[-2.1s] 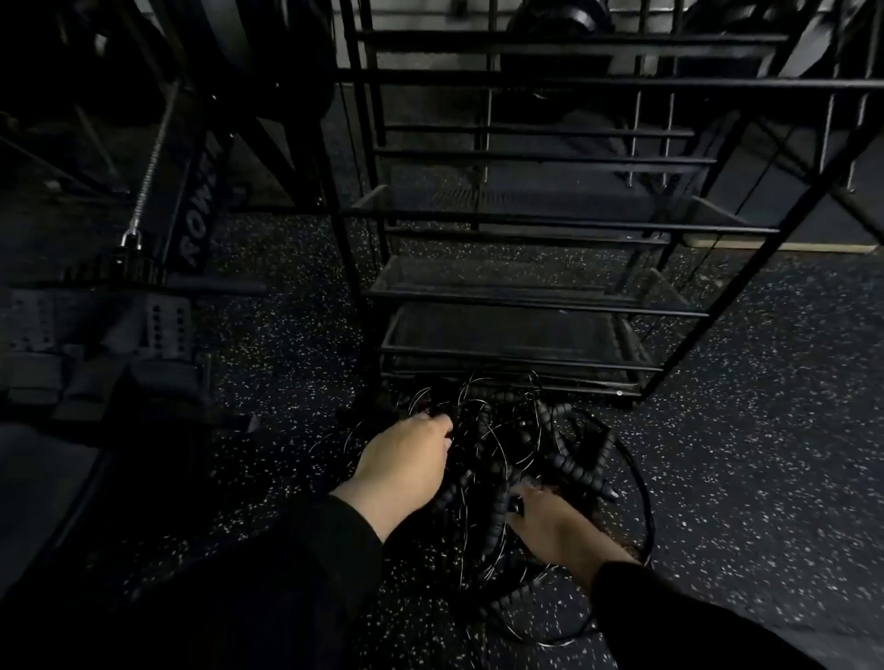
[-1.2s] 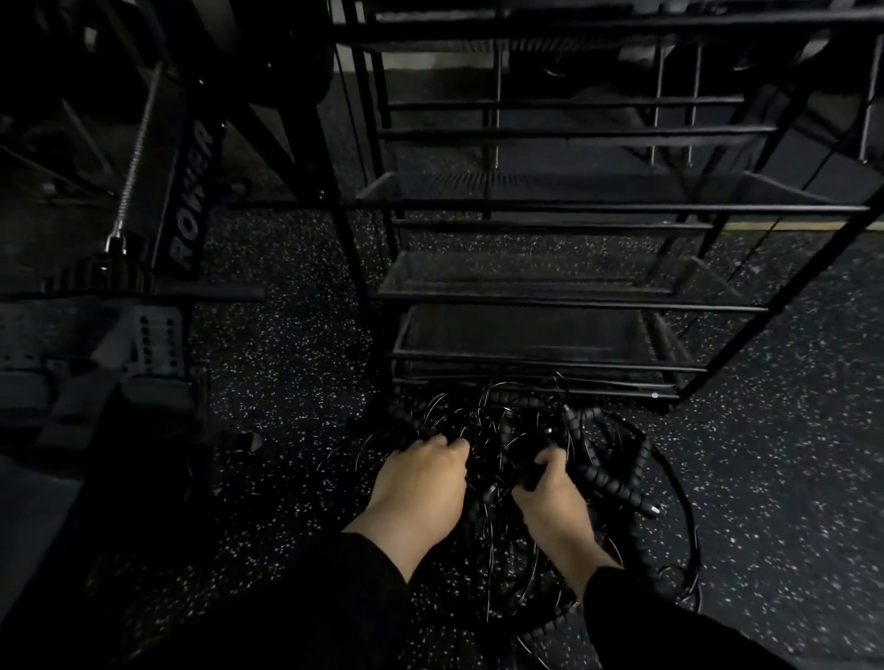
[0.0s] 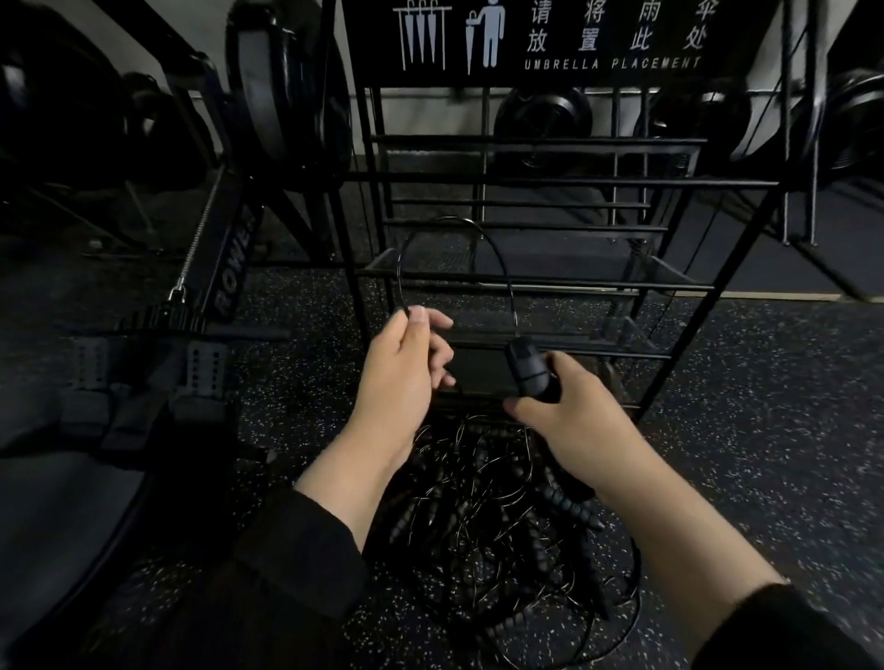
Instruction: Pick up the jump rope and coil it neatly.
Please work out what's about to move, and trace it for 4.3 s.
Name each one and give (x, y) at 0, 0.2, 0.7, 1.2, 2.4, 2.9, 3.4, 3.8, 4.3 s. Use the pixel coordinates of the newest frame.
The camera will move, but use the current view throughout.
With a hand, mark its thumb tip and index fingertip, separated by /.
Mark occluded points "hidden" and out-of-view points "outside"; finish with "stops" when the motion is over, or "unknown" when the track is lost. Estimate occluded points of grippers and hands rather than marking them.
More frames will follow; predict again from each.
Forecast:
black jump rope with foam handles: (525, 376) (500, 383) (553, 366) (538, 365) (525, 374) (527, 385) (510, 386) (521, 368) (535, 380)
left hand: (417, 311)/(450, 327) (422, 297)/(456, 314) (514, 415)/(521, 419) (470, 362)/(486, 381) (437, 376)/(437, 403) (494, 413)/(497, 425) (451, 325)/(473, 334) (491, 423)/(506, 421) (498, 445)/(520, 439)
right hand: (505, 397)/(512, 377) (475, 404)/(482, 379) (531, 345)/(540, 333) (515, 362)/(521, 351) (507, 377)/(513, 367) (501, 364)/(504, 343) (493, 394)/(497, 381) (499, 369)/(505, 355) (509, 352)/(517, 333)

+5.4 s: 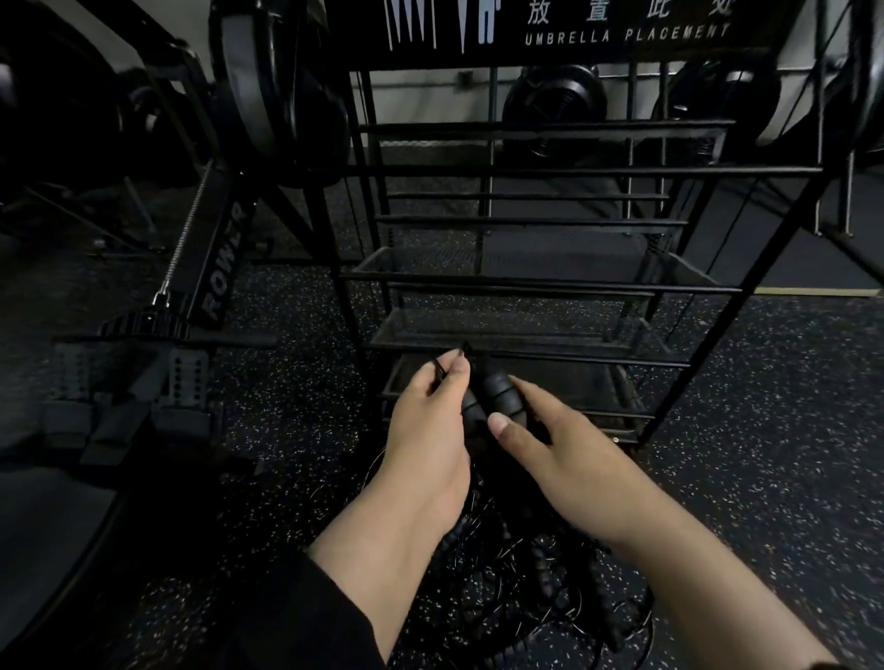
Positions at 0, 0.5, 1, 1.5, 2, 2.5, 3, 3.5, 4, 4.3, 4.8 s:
black jump rope with foam handles: (495, 421) (493, 428) (483, 425) (483, 421) (488, 403) (496, 453) (443, 501) (435, 509) (459, 462) (520, 359) (511, 441)
left hand: (466, 357)/(479, 348) (486, 355)/(489, 351) (436, 317)/(464, 360) (386, 302)/(445, 342) (442, 387)/(446, 409) (478, 445)/(457, 461) (485, 432)/(476, 435) (502, 460)/(491, 464) (470, 380)/(473, 416) (462, 388)/(477, 423) (489, 425)/(455, 447)
right hand: (481, 420)/(479, 376) (468, 430)/(463, 392) (492, 385)/(432, 417) (502, 388)/(426, 403) (497, 377)/(461, 386) (470, 468)/(470, 439) (473, 531)/(435, 512) (426, 511)/(453, 531) (484, 476)/(480, 440) (520, 368)/(542, 376) (488, 464)/(521, 442)

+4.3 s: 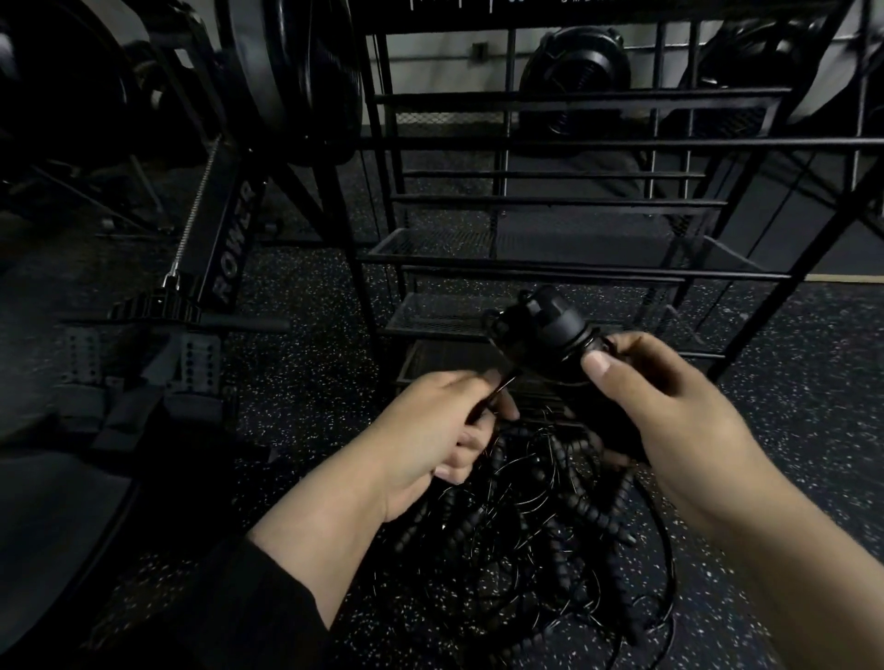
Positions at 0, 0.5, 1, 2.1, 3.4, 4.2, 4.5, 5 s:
black jump rope with foam handles: (564, 352) (549, 440) (480, 493) (536, 404) (507, 383) (546, 430) (491, 512) (478, 483)
left hand: (494, 381)/(512, 420) (525, 422)/(489, 446) (520, 393)/(528, 430) (512, 428)/(507, 458) (492, 415)/(483, 435) (516, 403)/(492, 438) (511, 391)/(527, 410) (496, 384)/(518, 417)
right hand: (571, 364)/(588, 371) (525, 465)/(556, 439) (508, 511)/(500, 488) (535, 434)/(559, 391) (533, 435)/(542, 349) (538, 467)/(534, 394) (516, 551)/(481, 459) (536, 538)/(528, 463)

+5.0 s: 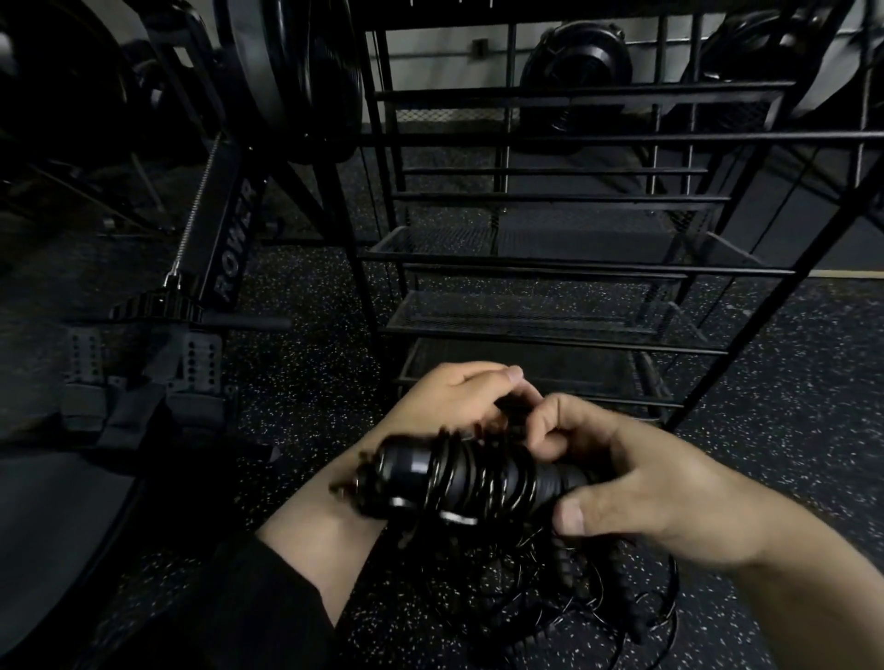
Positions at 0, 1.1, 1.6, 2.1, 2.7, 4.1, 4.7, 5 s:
black jump rope with foam handles: (481, 481) (539, 392) (478, 510) (480, 468) (527, 359) (557, 372) (538, 392) (550, 412)
left hand: (499, 382)/(521, 414) (519, 432)/(512, 453) (531, 441)/(531, 433) (540, 378)/(516, 417) (492, 403)/(491, 413) (544, 365)/(542, 413) (552, 368)/(552, 422) (558, 393)/(570, 418)
right hand: (539, 536)/(531, 461) (540, 422)/(570, 380) (500, 550)/(484, 416) (531, 521)/(563, 430) (549, 404)/(585, 351) (528, 404)/(543, 357) (522, 430)/(546, 327) (530, 423)/(536, 373)

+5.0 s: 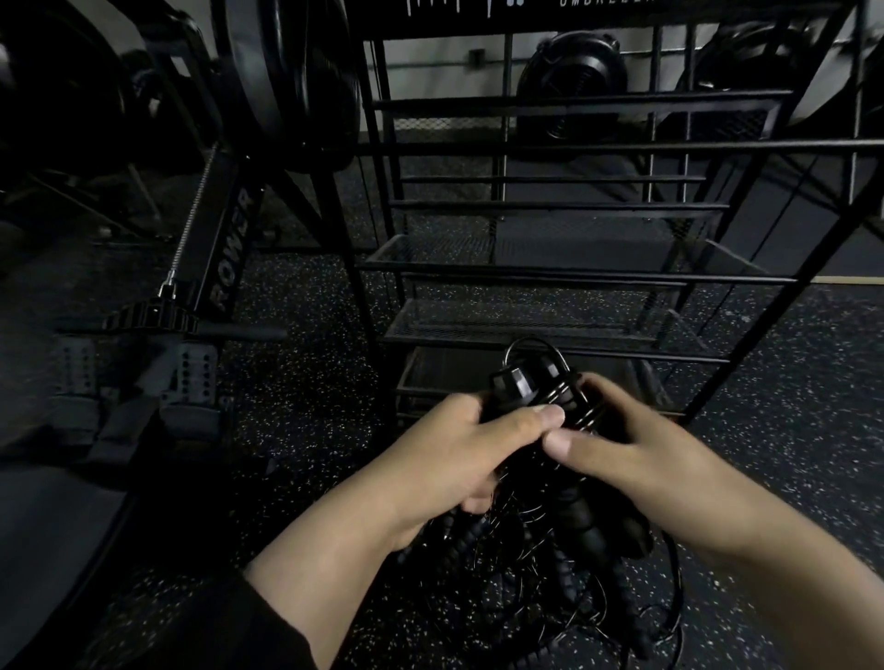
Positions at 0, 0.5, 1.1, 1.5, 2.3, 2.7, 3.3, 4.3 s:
black jump rope with foam handles: (555, 428) (580, 380) (565, 391) (553, 397) (548, 406) (548, 401) (541, 415) (527, 443)
left hand: (563, 408)/(576, 434) (517, 419)/(539, 407) (547, 394)/(534, 376) (541, 382)/(515, 332) (521, 372)/(511, 321) (512, 380)/(520, 348) (488, 374)/(519, 344) (524, 377)/(509, 408)
right hand: (535, 441)/(540, 388) (541, 411)/(585, 348) (527, 430)/(570, 342) (509, 436)/(553, 364) (507, 439)/(540, 334) (516, 428)/(542, 355) (520, 451)/(517, 389) (503, 507)/(522, 366)

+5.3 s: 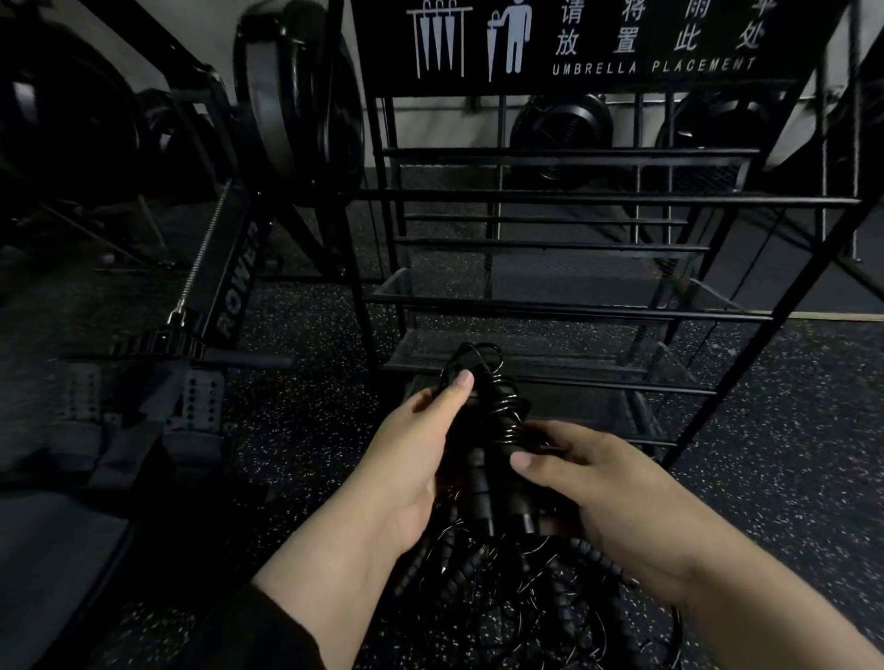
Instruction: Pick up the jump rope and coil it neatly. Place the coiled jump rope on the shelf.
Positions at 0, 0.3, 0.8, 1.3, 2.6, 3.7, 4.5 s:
black jump rope with foam handles: (492, 435) (463, 441) (412, 381) (351, 145) (359, 165) (377, 162) hidden
left hand: (478, 373)/(491, 390) (454, 370)/(479, 391) (369, 299)/(394, 318) (310, 230)/(331, 232) (327, 233)/(344, 239) (346, 222)/(368, 230) (451, 483)/(455, 497)
right hand: (514, 458)/(497, 442) (481, 468)/(479, 437) (455, 414)/(454, 392) (428, 154)/(429, 155) (410, 158)/(415, 161) (449, 85)/(462, 121) (525, 536)/(524, 555)

